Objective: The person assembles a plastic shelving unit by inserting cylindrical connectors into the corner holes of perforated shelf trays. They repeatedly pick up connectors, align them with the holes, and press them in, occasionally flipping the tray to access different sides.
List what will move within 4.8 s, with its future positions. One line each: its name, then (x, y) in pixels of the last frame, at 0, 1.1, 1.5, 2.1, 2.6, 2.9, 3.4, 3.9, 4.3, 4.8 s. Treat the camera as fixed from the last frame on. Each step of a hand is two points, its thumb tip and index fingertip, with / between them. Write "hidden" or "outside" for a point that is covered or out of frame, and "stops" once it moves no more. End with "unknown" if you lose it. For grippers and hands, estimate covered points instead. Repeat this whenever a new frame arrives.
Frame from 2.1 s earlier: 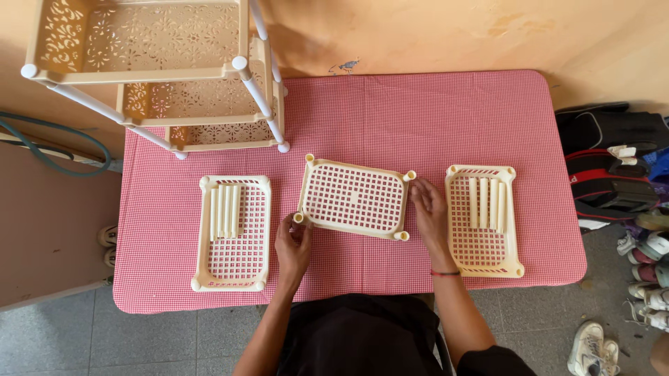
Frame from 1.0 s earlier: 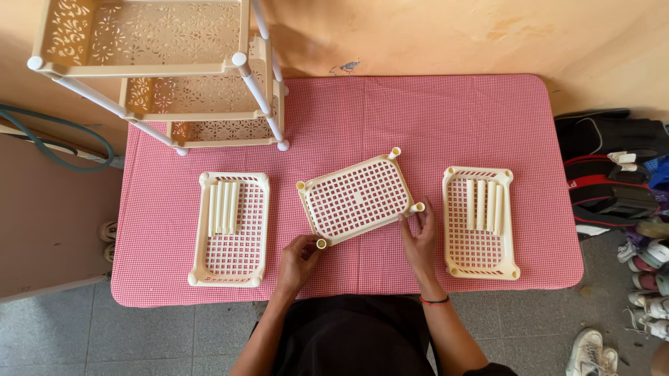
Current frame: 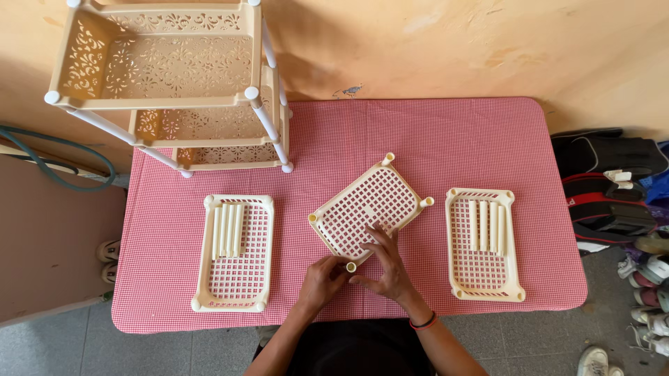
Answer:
right hand: (351, 283)/(360, 246) (352, 273)/(360, 261) (353, 271)/(359, 262) (352, 269)/(359, 257) (351, 275)/(360, 252) (352, 271)/(356, 259) (352, 271)/(362, 261) (351, 277)/(360, 254) (356, 272)/(354, 259) (355, 271)/(356, 260)

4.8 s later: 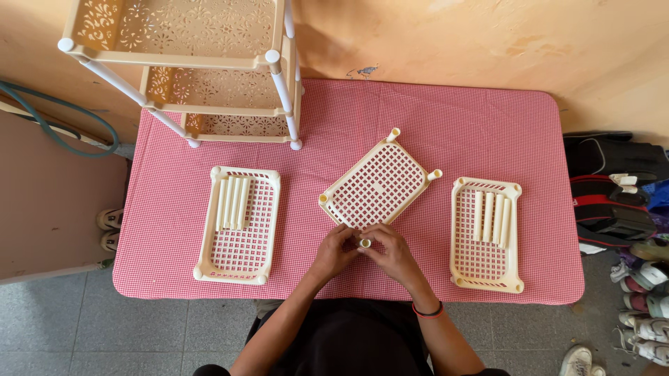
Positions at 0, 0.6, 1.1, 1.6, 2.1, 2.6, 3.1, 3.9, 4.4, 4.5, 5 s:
left hand: (363, 250)/(360, 237) (364, 249)/(362, 238) (361, 250)/(359, 238) (363, 249)/(366, 240) (365, 249)/(366, 240) (365, 248)/(367, 237) (366, 248)/(366, 236) (366, 246)/(369, 233) (372, 243)/(375, 230) (370, 243)/(373, 231) (366, 250)/(367, 237)
right hand: (359, 250)/(362, 239) (360, 251)/(363, 241) (358, 251)/(365, 238) (360, 252)/(357, 233) (364, 251)/(362, 240) (363, 249)/(368, 240) (366, 252)/(362, 237) (371, 249)/(371, 235) (368, 248)/(371, 233) (370, 248)/(373, 234) (382, 249)/(381, 233)

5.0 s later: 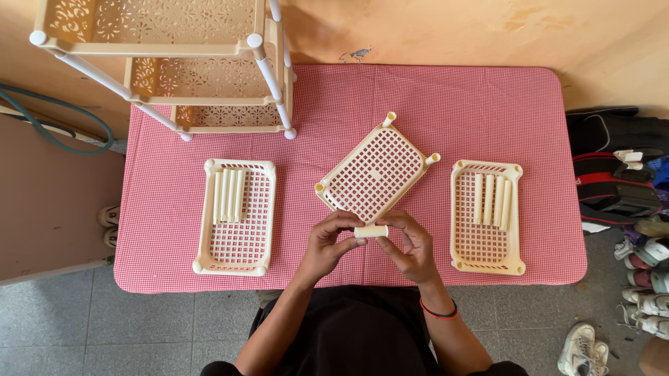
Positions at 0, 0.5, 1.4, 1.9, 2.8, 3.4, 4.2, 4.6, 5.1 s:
short cream tube connector: (371, 231) (370, 230) (362, 230) (329, 215) (286, 183) (284, 176) (289, 176) stops
short cream tube connector: (319, 188) (319, 188) (319, 188) (319, 188) hidden hidden (320, 195) (327, 209) (338, 222)
left hand: (363, 242)/(363, 228) (365, 238)/(364, 224) (368, 241)/(367, 226) (333, 239)/(324, 217) (312, 218)/(273, 186) (315, 213)/(276, 184) (322, 204)/(321, 189) (329, 216)/(328, 208) (339, 229)/(337, 216)
right hand: (378, 240)/(378, 224) (376, 239)/(376, 224) (365, 239)/(366, 223) (327, 225)/(327, 211) (287, 187)/(283, 175) (288, 186)/(285, 162) (352, 241)/(366, 212) (375, 231)/(389, 208) (390, 222)/(395, 214)

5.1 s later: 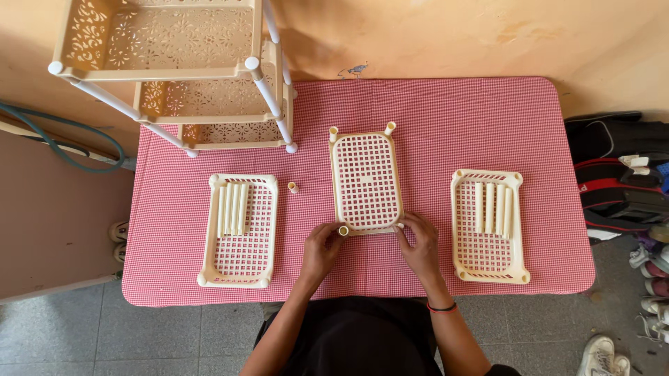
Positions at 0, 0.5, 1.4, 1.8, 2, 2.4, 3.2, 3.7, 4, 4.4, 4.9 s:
short cream tube connector: (343, 231) (368, 240) (381, 238) stops
left hand: (344, 237)/(342, 225) (366, 247)/(364, 235) (372, 244)/(375, 231) (367, 244)/(376, 229) (371, 244)/(378, 231) stops
right hand: (394, 230)/(399, 222) (411, 223)/(415, 210) (373, 246)/(381, 231) (374, 243)/(381, 232) (373, 242)/(380, 234) (376, 243)/(380, 232) (373, 241)/(376, 233) (371, 241)/(377, 233) (372, 241)/(374, 227) (372, 240)/(378, 234) (368, 243)/(377, 225)

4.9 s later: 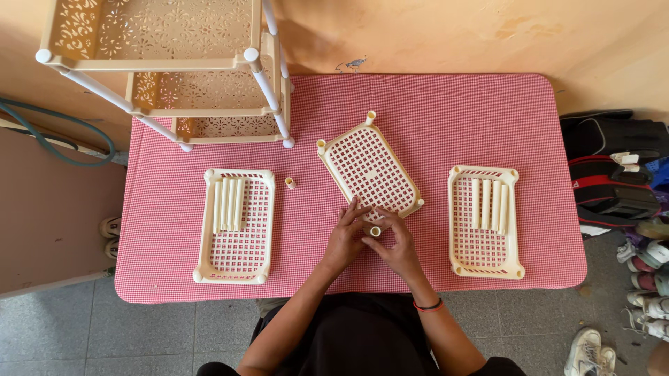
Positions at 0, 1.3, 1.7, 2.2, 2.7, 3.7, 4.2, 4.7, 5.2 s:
short cream tube connector: (375, 231) (370, 228) (371, 230) (370, 228) (374, 227) (372, 225) (374, 232) (355, 225) (325, 227)
left hand: (369, 238)/(372, 228) (374, 236)/(374, 219) (367, 238)/(365, 225) (365, 236)/(364, 222) (376, 237)/(374, 222) (371, 236)/(367, 220) (377, 242)/(376, 226) (346, 232)/(338, 216) (322, 239)/(322, 224)
right hand: (364, 239)/(373, 221) (363, 236)/(369, 222) (376, 239)/(379, 224) (372, 236)/(374, 224) (369, 234)/(369, 220) (381, 232)/(381, 219) (372, 243)/(371, 226) (363, 236)/(362, 226) (325, 234)/(325, 212)

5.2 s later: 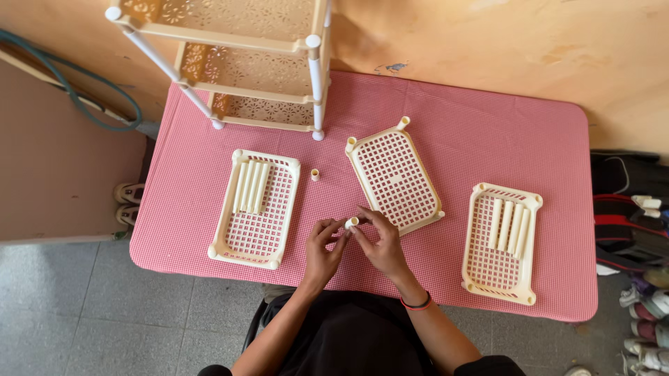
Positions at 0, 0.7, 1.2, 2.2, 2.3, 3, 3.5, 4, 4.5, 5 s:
short cream tube connector: (351, 222) (315, 194) (308, 188) stops
left hand: (346, 234)/(348, 220) (315, 212)/(306, 187) (317, 213)/(297, 185) (361, 164)/(337, 135) (361, 162)/(341, 135) (353, 207)/(350, 187) (357, 217)/(352, 195) (369, 234)/(371, 219) (386, 247)/(391, 230) (380, 241)/(388, 225)
right hand: (352, 230)/(355, 208) (315, 199)/(313, 187) (312, 194)/(311, 182) (389, 237)/(413, 215) (391, 238)/(413, 215) (440, 217)/(450, 202) (407, 230)/(436, 210) (410, 215)/(444, 194) (418, 211)/(444, 186) (386, 244)/(396, 228)

